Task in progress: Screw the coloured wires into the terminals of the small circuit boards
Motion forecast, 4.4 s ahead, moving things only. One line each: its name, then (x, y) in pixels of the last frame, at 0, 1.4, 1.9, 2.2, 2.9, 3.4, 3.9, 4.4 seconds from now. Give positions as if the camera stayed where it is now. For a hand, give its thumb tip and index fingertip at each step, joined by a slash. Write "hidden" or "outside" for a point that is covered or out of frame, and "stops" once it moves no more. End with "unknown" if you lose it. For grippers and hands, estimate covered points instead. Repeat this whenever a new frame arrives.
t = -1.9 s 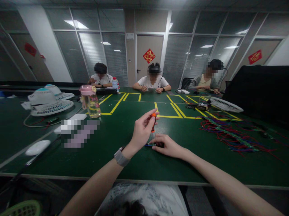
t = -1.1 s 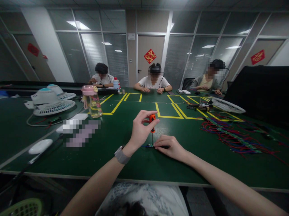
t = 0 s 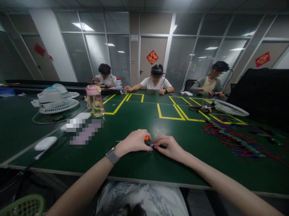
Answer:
orange-handled screwdriver: (141, 139) (135, 125) (135, 127) (135, 126) (136, 128) stops
small circuit board with blue wire: (152, 145) (154, 146) (219, 154) (237, 157) (230, 159) (234, 159) (231, 159) (230, 158)
left hand: (152, 149)/(151, 141) (149, 124)/(147, 124) (149, 125)/(148, 126) (148, 125)/(147, 126) (149, 127)/(148, 128) stops
right hand: (155, 147)/(153, 150) (157, 146)/(158, 149) (225, 157)/(225, 158) (240, 159)/(238, 158) (237, 163)/(238, 163) (240, 165)/(237, 165) (234, 161)/(236, 163) (235, 161)/(233, 161)

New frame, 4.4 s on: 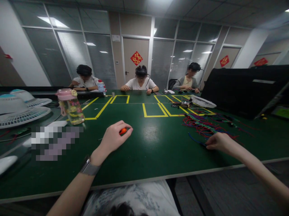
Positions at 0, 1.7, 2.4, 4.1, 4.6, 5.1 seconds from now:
small circuit board with blue wire: (204, 145) (207, 148) (234, 150) hidden hidden hidden
right hand: (208, 147)/(207, 147) (210, 149)/(208, 148) (240, 151)/(235, 148) (232, 129)/(230, 127) (191, 112)/(188, 110) (191, 117)/(186, 114)

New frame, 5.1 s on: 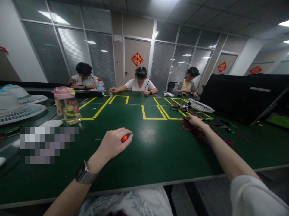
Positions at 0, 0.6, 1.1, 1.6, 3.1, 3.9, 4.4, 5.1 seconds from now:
orange-handled screwdriver: (121, 139) (121, 138) (121, 139) (121, 139) (122, 140) (123, 139) (128, 119) (129, 122)
small circuit board with red wire: hidden hidden hidden hidden hidden (147, 125) (135, 144) (134, 146)
left hand: (131, 136)/(131, 135) (132, 136)/(131, 135) (131, 136)/(131, 136) (132, 136)/(131, 136) (133, 137)/(133, 137) (133, 137)/(135, 133) (133, 110)/(132, 107) (136, 115)/(133, 114)

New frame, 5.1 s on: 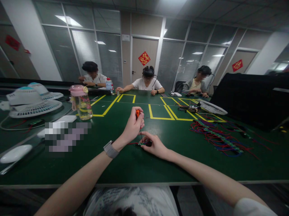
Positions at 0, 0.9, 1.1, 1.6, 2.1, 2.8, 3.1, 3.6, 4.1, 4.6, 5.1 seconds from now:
orange-handled screwdriver: (139, 120) (141, 122) (142, 123) (143, 126) (144, 127) (142, 127) (143, 126) (142, 126) (143, 125) stops
left hand: (145, 114)/(143, 113) (147, 117)/(146, 116) (147, 117)/(147, 116) (150, 123)/(151, 119) (151, 122)/(151, 120) (149, 121)/(149, 119) (146, 117)/(149, 115) (144, 117)/(150, 113) (144, 117)/(150, 112) (145, 118)/(152, 114) (147, 119)/(154, 117)
right hand: (143, 147)/(137, 135) (143, 147)/(138, 136) (142, 147)/(138, 137) (143, 147)/(138, 139) (144, 147)/(140, 143) (145, 147)/(141, 145) stops

